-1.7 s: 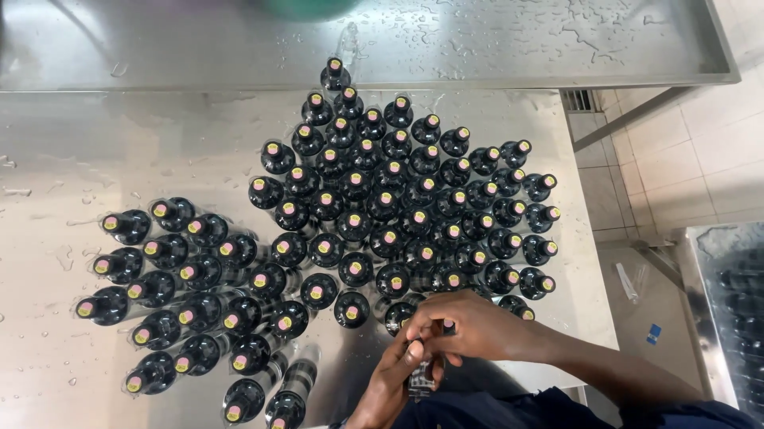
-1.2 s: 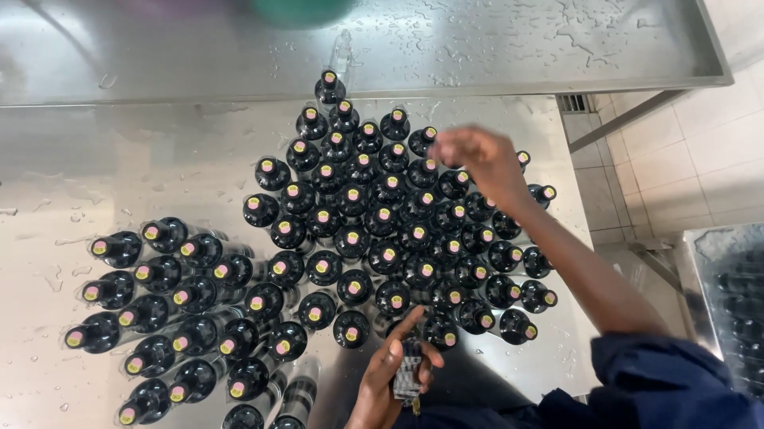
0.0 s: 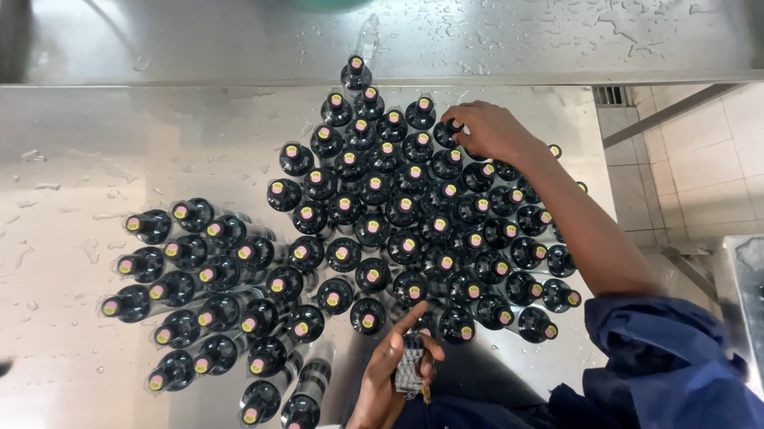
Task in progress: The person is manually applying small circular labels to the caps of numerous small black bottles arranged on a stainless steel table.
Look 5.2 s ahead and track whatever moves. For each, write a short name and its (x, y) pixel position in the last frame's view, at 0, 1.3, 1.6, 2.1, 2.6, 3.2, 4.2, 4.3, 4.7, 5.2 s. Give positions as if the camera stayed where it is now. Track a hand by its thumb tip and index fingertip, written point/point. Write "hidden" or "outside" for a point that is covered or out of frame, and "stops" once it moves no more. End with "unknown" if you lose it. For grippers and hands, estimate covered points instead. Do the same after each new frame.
stack of clear shrink sleeves: (409, 366) (529, 416) (650, 420) hidden hidden outside (513, 376) (508, 377) stops
clear shrink sleeve: hidden hidden hidden hidden hidden (589, 376) (498, 130) (495, 132) (492, 133) (488, 135)
left hand: (397, 332)/(421, 304) (525, 383)/(536, 348) (670, 383)/(665, 362) (631, 399)/(615, 359) outside/(592, 389) (561, 412)/(577, 375) (511, 341)/(526, 320) (506, 342)/(523, 321) stops
right hand: (456, 138)/(444, 121) outside (666, 396)/(620, 350) unknown

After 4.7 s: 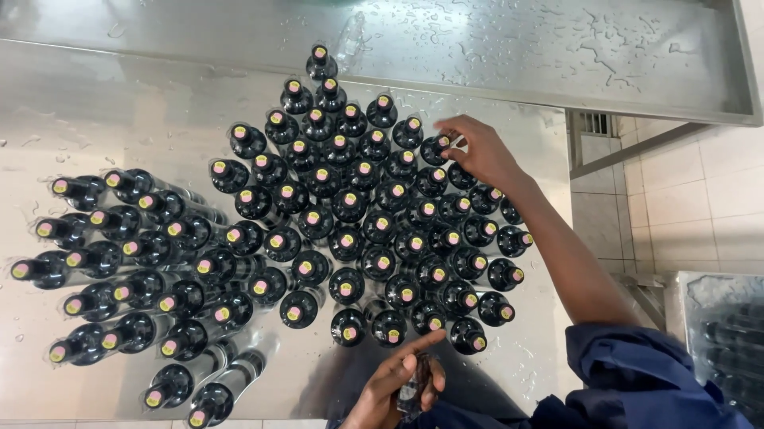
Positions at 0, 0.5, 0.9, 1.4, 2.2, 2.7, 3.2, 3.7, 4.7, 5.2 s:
stack of clear shrink sleeves: (412, 389) (412, 386) (414, 393) (430, 400) (407, 385) (402, 370) (402, 379) (405, 375) (423, 391) (398, 385)
left hand: (414, 351)/(442, 331) (413, 351)/(441, 330) (414, 357)/(441, 328) (436, 376)/(444, 350) (405, 353)/(425, 318) (399, 338)/(420, 309) (399, 345)/(420, 315) (403, 345)/(423, 316) (431, 359)/(454, 329) (398, 350)/(418, 316)
right hand: (442, 154)/(436, 130) (445, 160)/(434, 142) (439, 156)/(430, 135) (438, 381)/(414, 365) (447, 179)/(447, 166) (442, 172)/(434, 163) (439, 186)/(424, 171) (442, 187)/(425, 173) (436, 348)/(425, 335) (431, 196)/(425, 189)

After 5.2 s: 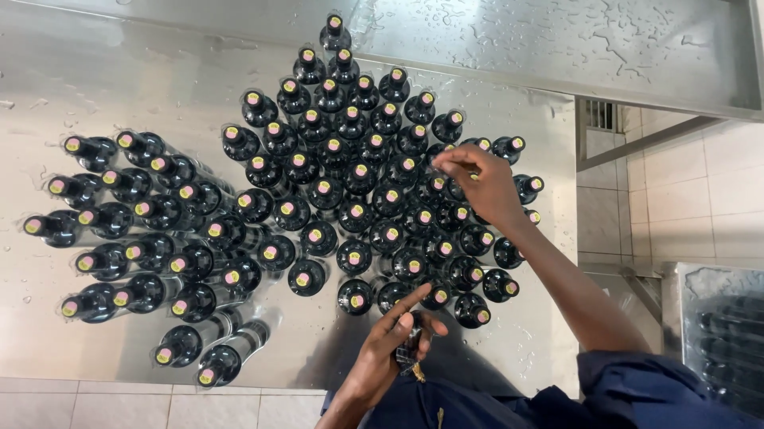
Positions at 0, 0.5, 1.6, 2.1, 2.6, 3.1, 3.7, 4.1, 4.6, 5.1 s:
stack of clear shrink sleeves: (407, 347) (405, 336) (405, 340) (405, 339) (406, 338) (407, 345) (433, 387) (435, 407) (437, 409) (436, 400)
clear shrink sleeve: (436, 164) (435, 169) (439, 182) (439, 183) (438, 184) (435, 188) hidden hidden hidden hidden
left hand: (408, 311)/(427, 284) (404, 303)/(426, 278) (404, 308)/(427, 283) (406, 307)/(428, 283) (406, 309)/(431, 283) (404, 313)/(424, 282) (431, 366)/(433, 318) (409, 347)/(444, 337) (440, 373)/(460, 357) (439, 379)/(466, 377)
right hand: (444, 166)/(438, 159) (443, 168)/(434, 156) (442, 193)/(441, 191) (436, 197)/(440, 190) (436, 193)/(425, 180) (434, 308)/(421, 248) (430, 424)/(417, 341) outside/(421, 354) (439, 407)/(425, 360) (438, 381)/(425, 354)

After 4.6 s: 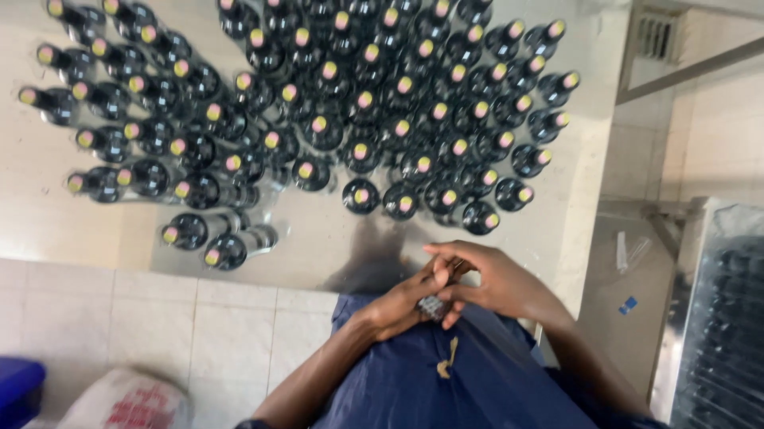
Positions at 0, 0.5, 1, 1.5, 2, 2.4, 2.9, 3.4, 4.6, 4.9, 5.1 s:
stack of clear shrink sleeves: (436, 300) (435, 289) (417, 269) (398, 243) (399, 234) (401, 239) (426, 244) (428, 271) (411, 243) (417, 209) (423, 218)
clear shrink sleeve: hidden hidden (437, 246) (433, 93) (441, 109) (438, 113) hidden hidden hidden hidden hidden
clear shrink sleeve: hidden hidden hidden hidden hidden hidden hidden hidden (496, 108) (449, 199) (456, 208)
left hand: (442, 267)/(464, 259) (440, 267)/(468, 273) (419, 241)/(454, 231) (390, 215)/(426, 203) (394, 207)/(430, 197) (395, 211)/(431, 200) (429, 236)/(447, 224) (432, 246)/(456, 265) (413, 211)/(444, 200) (451, 201)/(451, 184) (445, 204)/(452, 202)
right hand: (438, 296)/(427, 254) (440, 274)/(428, 248) (439, 238)/(423, 217) (438, 90)/(432, 75) (440, 124)/(439, 114) (438, 126)/(424, 102) (433, 238)/(421, 227) (450, 245)/(441, 222) (489, 119)/(496, 97) (457, 204)/(455, 178) (459, 216)/(455, 191)

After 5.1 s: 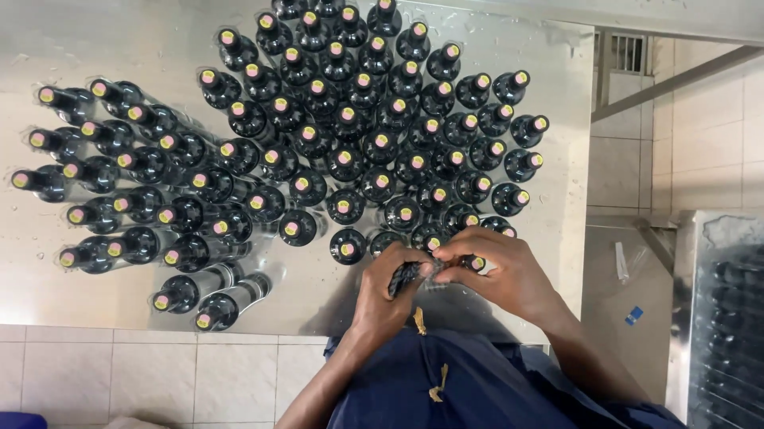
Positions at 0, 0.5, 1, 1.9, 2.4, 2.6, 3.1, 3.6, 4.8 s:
stack of clear shrink sleeves: (405, 278) (410, 274) (377, 259) (377, 261) (378, 262) (384, 262) (399, 291) (421, 310) (409, 299)
clear shrink sleeve: (434, 269) (440, 265) (451, 145) (456, 145) (455, 154) stops
left hand: (425, 263)/(431, 261) (428, 264)/(432, 259) (399, 247)/(400, 233) (395, 252)/(399, 239) (397, 252)/(401, 239) (403, 253)/(407, 241) (404, 264)/(431, 243) (429, 295)/(451, 300) (410, 271)/(442, 257)
right hand: (438, 276)/(432, 253) (445, 267)/(438, 244) (463, 147)/(459, 128) (461, 142)/(460, 129) (466, 157)/(463, 148) (462, 169)/(464, 164) (457, 176)/(447, 137) (432, 294)/(421, 278) (442, 204)/(443, 186)

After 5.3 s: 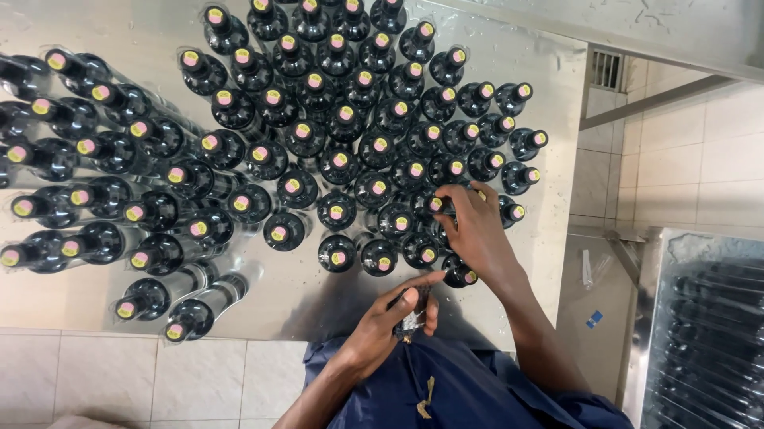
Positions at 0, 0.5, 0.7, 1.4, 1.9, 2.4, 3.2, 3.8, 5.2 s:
stack of clear shrink sleeves: (411, 315) (428, 322) (434, 325) (407, 324) (407, 321) (405, 322) (428, 328) (416, 289) (446, 325)
clear shrink sleeve: hidden hidden hidden hidden hidden hidden (450, 308) (471, 229) (475, 234)
left hand: (416, 289)/(444, 271) (436, 304)/(457, 303) (447, 315)/(470, 315) (413, 304)/(436, 289) (415, 302)/(439, 288) (413, 303)/(436, 288) (438, 318)/(460, 307) (429, 283)/(416, 243) (458, 324)/(476, 291)
right hand: (437, 215)/(441, 197) (434, 312)/(437, 298) (448, 316)/(452, 303) (432, 247)/(416, 233) (431, 269)/(434, 263) (434, 269)/(422, 239) (455, 311)/(451, 291) (478, 231)/(468, 221) (460, 317)/(455, 299)

